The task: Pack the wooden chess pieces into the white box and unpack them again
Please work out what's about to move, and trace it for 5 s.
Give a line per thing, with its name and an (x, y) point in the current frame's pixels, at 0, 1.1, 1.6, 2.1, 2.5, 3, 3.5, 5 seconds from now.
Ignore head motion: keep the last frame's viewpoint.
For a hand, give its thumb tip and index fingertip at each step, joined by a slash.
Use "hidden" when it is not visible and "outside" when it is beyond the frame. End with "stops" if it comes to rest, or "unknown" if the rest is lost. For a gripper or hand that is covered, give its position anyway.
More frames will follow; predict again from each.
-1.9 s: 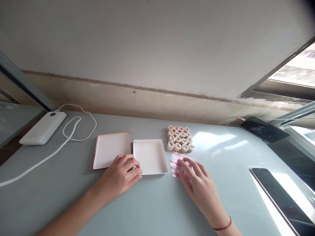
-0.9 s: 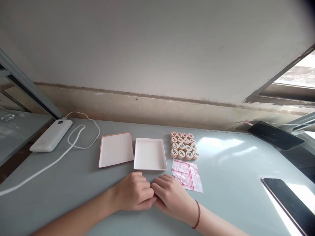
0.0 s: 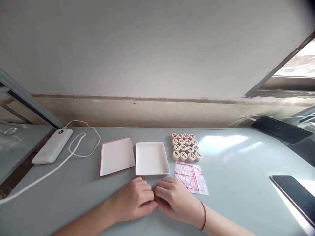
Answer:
white box: (152, 159) (151, 162) (161, 181) (158, 180) (158, 181) (163, 184) stops
folded red-lined chessboard sheet: (190, 178) (185, 175) (184, 171) (158, 187) (159, 185) (164, 192) stops
round wooden chess piece, red character: (174, 135) (174, 135) (174, 135) (174, 135) (174, 135) (173, 135) (171, 136) (168, 141)
left hand: (155, 202)/(147, 207) (144, 180)/(147, 183) (152, 205)/(150, 204) (152, 206)/(150, 171) (156, 208)/(149, 183) (157, 210)/(149, 188) (159, 214)/(149, 189) (155, 183)/(152, 173)
right hand: (155, 196)/(162, 204) (191, 182)/(189, 181) (185, 177)/(181, 180) (154, 197)/(151, 185) (155, 200)/(152, 185) (169, 135)/(171, 132) (174, 138)/(170, 138) (173, 141)/(170, 145)

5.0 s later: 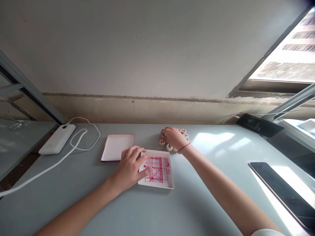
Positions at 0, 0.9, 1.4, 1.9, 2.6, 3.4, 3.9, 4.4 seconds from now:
white box: (156, 169) (156, 169) (157, 171) (160, 169) (161, 173) stops
round wooden chess piece, red character: (163, 134) (145, 156) hidden hidden hidden hidden hidden hidden
round wooden chess piece, red cannon: hidden (159, 153) (151, 156) hidden hidden hidden hidden hidden
round wooden chess piece, red character: (174, 131) (174, 131) (174, 131) (174, 131) (171, 130) (156, 154) (154, 161) hidden
left hand: (151, 166)/(149, 160) (143, 158)/(145, 159) (145, 156)/(149, 152) (146, 159)/(153, 155) (147, 162)/(152, 154) (152, 160)/(156, 156) (153, 162)/(155, 162) (149, 160)/(154, 154)
right hand: (167, 134)/(165, 139) (158, 155)/(157, 154) (154, 159)/(148, 157) (164, 144)/(160, 143) (172, 132)/(170, 131) (159, 155)/(159, 153) (161, 157)/(158, 155) (159, 160)/(152, 159)

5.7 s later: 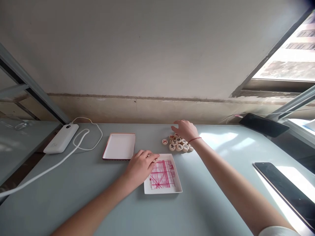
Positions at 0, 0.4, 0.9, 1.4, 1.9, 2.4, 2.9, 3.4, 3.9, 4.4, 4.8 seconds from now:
round wooden chess piece, red character: hidden hidden (178, 129) (179, 128) (160, 149) (161, 158) hidden hidden hidden hidden hidden
round wooden chess piece, red elephant: hidden hidden hidden hidden (163, 151) (172, 148) (162, 159) stops
round wooden chess piece, red character: (187, 130) (187, 130) (187, 130) (187, 130) (187, 130) (187, 130) (187, 130) (186, 130) (186, 130) (185, 130) (165, 142)
left hand: (153, 161)/(159, 157) (151, 161)/(159, 157) (151, 162)/(159, 157) (151, 162)/(158, 157) (160, 161)/(161, 147) (159, 160)/(162, 160) (155, 164)/(161, 155) (161, 165)/(163, 155) (161, 164)/(163, 157) (161, 164)/(163, 157) (167, 160)/(166, 146)
right hand: (174, 126)/(174, 124) (174, 131)/(174, 129) (177, 132)/(177, 131) (179, 133)/(179, 130) (160, 151)/(160, 150) (171, 149)/(169, 147) (164, 161)/(161, 160) (182, 139)/(180, 132) (182, 129)/(185, 127) (184, 130)/(184, 130) (167, 145)/(166, 144)

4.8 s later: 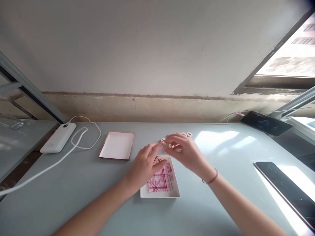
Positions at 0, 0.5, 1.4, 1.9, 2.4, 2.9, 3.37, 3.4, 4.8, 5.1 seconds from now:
round wooden chess piece, red character: (163, 142) (165, 159) hidden hidden hidden hidden hidden hidden hidden hidden
round wooden chess piece, red soldier: (167, 144) (177, 146) (169, 153) (166, 159) stops
round wooden chess piece, red advisor: (164, 141) (164, 141) (164, 141) (164, 141) (164, 141) (164, 141) (152, 159) (151, 162) (145, 170) (145, 170)
round wooden chess piece, red advisor: (171, 136) (171, 136) (171, 136) (171, 136) (171, 136) (171, 136) (171, 136) (171, 136) (168, 136) (149, 166)
left hand: (166, 160)/(165, 146) (163, 162)/(168, 158) (166, 162)/(165, 163) (161, 162)/(159, 159) (161, 165)/(161, 155) (150, 166)/(153, 154) (142, 172)/(148, 156) (142, 172)/(148, 156) (143, 172)/(148, 168) (141, 170)/(148, 157)
right hand: (165, 145)/(165, 144) (175, 146)/(175, 145) (169, 154)/(165, 152) (166, 161)/(163, 163) (167, 162)/(165, 161) (167, 142)/(166, 137) (155, 159)/(152, 159) (154, 163)/(151, 164) (169, 135)/(167, 134) (152, 166)/(147, 166)

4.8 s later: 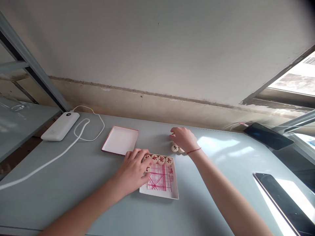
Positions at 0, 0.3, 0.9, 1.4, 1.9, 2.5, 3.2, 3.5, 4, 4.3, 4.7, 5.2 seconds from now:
round wooden chess piece, red advisor: (172, 137) (153, 164) (148, 165) stops
round wooden chess piece, red character: (182, 137) (182, 137) (182, 137) (181, 135) (178, 135) (161, 149) (158, 169) (159, 170) hidden hidden hidden hidden
round wooden chess piece, red horse: hidden hidden hidden hidden hidden (164, 151) (170, 159) (160, 166) (156, 167) stops
round wooden chess piece, red character: (188, 137) (188, 137) (188, 137) (188, 137) (188, 137) (188, 137) (188, 137) (188, 137) (188, 137) (188, 137) (187, 135) (181, 131)
left hand: (145, 170)/(151, 166) (144, 167)/(151, 155) (147, 169)/(153, 155) (148, 169)/(152, 155) (152, 175)/(153, 156) (160, 158)/(163, 146) (159, 171)/(157, 169) (156, 175)/(161, 157) (155, 175)/(160, 156) (156, 175)/(160, 155) (155, 173)/(159, 154) (156, 173)/(160, 155)
right hand: (174, 136)/(171, 134) (157, 164)/(152, 164) (157, 167)/(153, 165) (177, 137)/(179, 135) (175, 137)/(176, 133) (162, 150)/(161, 149) (170, 163)/(165, 160) (163, 174)/(161, 170) (161, 170)/(161, 167) (187, 134)/(187, 134) (184, 138)/(184, 135) (177, 135)/(178, 133)

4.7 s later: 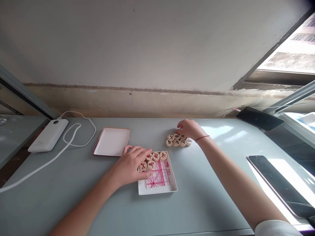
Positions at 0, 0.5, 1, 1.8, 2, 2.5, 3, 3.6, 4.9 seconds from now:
round wooden chess piece, red character: (180, 128) (175, 125) (164, 140) (160, 171) (161, 173) hidden hidden hidden hidden
round wooden chess piece, red character: hidden hidden (167, 141) (165, 161) (165, 161) (161, 165) (159, 164) hidden hidden
round wooden chess piece, red character: (188, 130) (188, 130) (188, 130) (188, 130) (188, 130) (188, 130) (188, 130) (187, 129) (168, 168)
left hand: (151, 171)/(153, 152) (151, 171)/(154, 153) (160, 160)/(160, 144) (159, 171)/(161, 170) (162, 174)/(161, 174) (155, 169)/(159, 158) (157, 169)/(161, 154) (157, 167)/(164, 160) (168, 167)/(168, 170)
right hand: (178, 132)/(178, 129) (171, 129)/(172, 127) (163, 142)/(163, 141) (164, 166)/(162, 163) (164, 164)/(163, 162) (164, 170)/(162, 168) (163, 166)/(162, 167) (183, 130)/(187, 131) (178, 147)/(178, 144)

